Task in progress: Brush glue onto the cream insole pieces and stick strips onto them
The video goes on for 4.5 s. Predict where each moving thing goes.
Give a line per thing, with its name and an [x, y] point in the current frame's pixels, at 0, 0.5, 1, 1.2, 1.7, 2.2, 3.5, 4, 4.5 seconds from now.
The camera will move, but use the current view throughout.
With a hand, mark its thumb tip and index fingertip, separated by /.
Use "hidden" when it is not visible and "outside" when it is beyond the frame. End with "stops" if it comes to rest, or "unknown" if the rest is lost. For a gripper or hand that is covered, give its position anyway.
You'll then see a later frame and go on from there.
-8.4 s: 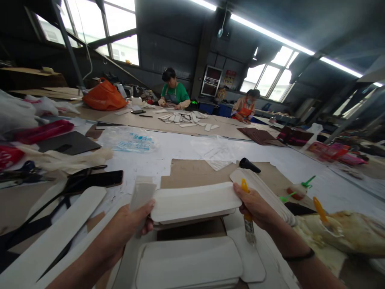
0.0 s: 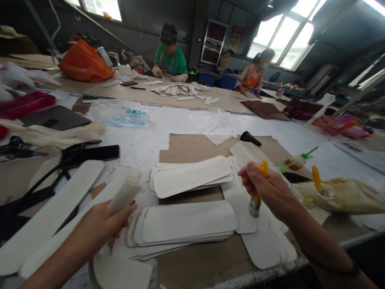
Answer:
yellow-handled glue brush: [258, 191] [197, 224] [183, 224] [173, 229] [225, 207] [249, 209] [203, 285] [218, 232] [166, 216]
bundle of translucent strips: [119, 214] [126, 270] outside outside outside outside outside outside outside
single translucent strip: hidden hidden hidden hidden hidden hidden [173, 276] [213, 258] [174, 238]
left hand: [139, 202]/[130, 214] [134, 253]/[139, 234] [121, 273]/[143, 254] [127, 271]/[143, 253] [118, 278]/[139, 257] [113, 274]/[135, 259] [172, 287]/[174, 287] unknown
right hand: [244, 164]/[240, 178] [196, 214]/[195, 220] [176, 215]/[182, 219] [169, 216]/[175, 221] [219, 199]/[224, 204] [242, 202]/[246, 206] [176, 270]/[177, 274] [195, 234]/[203, 244] [158, 231]/[169, 231]

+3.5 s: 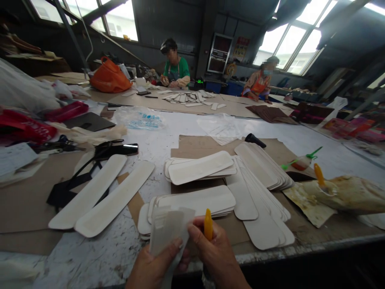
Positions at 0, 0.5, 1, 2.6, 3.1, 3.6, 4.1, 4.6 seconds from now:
yellow-handled glue brush: [208, 239] [220, 203] [178, 196] [226, 192] [240, 188] [242, 191] [251, 205] [260, 230]
bundle of translucent strips: [164, 241] [165, 248] [167, 254] hidden hidden hidden [168, 252] [124, 224]
cream insole piece: [197, 202] [197, 202] [197, 202] [197, 202] [197, 202] [197, 202] [199, 205] [197, 217]
single translucent strip: [185, 233] [216, 221] [185, 212] [192, 209] [194, 208] [193, 205] [198, 205] [196, 217]
right hand: [188, 226]/[188, 234] [202, 204]/[209, 213] [172, 207]/[181, 207] [222, 194]/[225, 196] [235, 186]/[236, 192] [234, 188]/[235, 195] [229, 194]/[240, 203] [240, 208]/[247, 217]

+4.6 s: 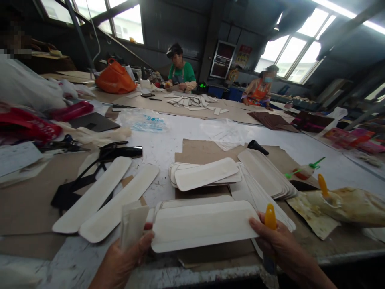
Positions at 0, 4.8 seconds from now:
yellow-handled glue brush: [270, 243] [255, 229]
cream insole piece: [205, 226] [191, 236]
single translucent strip: [205, 226] [192, 237]
right hand: [250, 218]/[255, 228] [238, 210]/[241, 222]

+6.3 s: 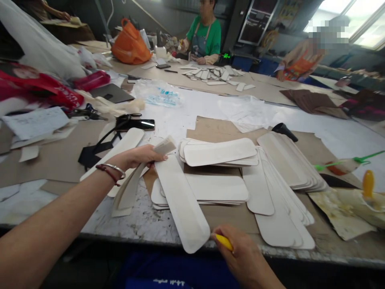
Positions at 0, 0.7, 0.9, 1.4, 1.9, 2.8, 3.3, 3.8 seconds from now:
yellow-handled glue brush: [226, 242] [208, 239] [207, 239] [212, 233] [214, 237] [232, 239] [256, 246] [268, 245]
bundle of translucent strips: [140, 173] [138, 173] [137, 174] [137, 174] [139, 177] [136, 182] [141, 184] [148, 187]
cream insole piece: [182, 201] [179, 201] [179, 202] [178, 201] [178, 199] [176, 194] [190, 195] [205, 206]
single translucent strip: [182, 201] [179, 201] [179, 202] [178, 201] [178, 199] [176, 194] [190, 196] [205, 207]
left hand: [168, 158]/[163, 162] [168, 157]/[161, 160] [166, 157]/[160, 160] [165, 157]/[159, 160] [164, 160]/[160, 161] [157, 165]/[152, 164] unknown
right hand: [216, 236]/[214, 242] [206, 240]/[200, 236] [206, 240]/[202, 238] [201, 228]/[200, 225] [205, 230]/[207, 239] [218, 221]/[217, 236] [247, 207]/[239, 215] [255, 208]/[249, 217]

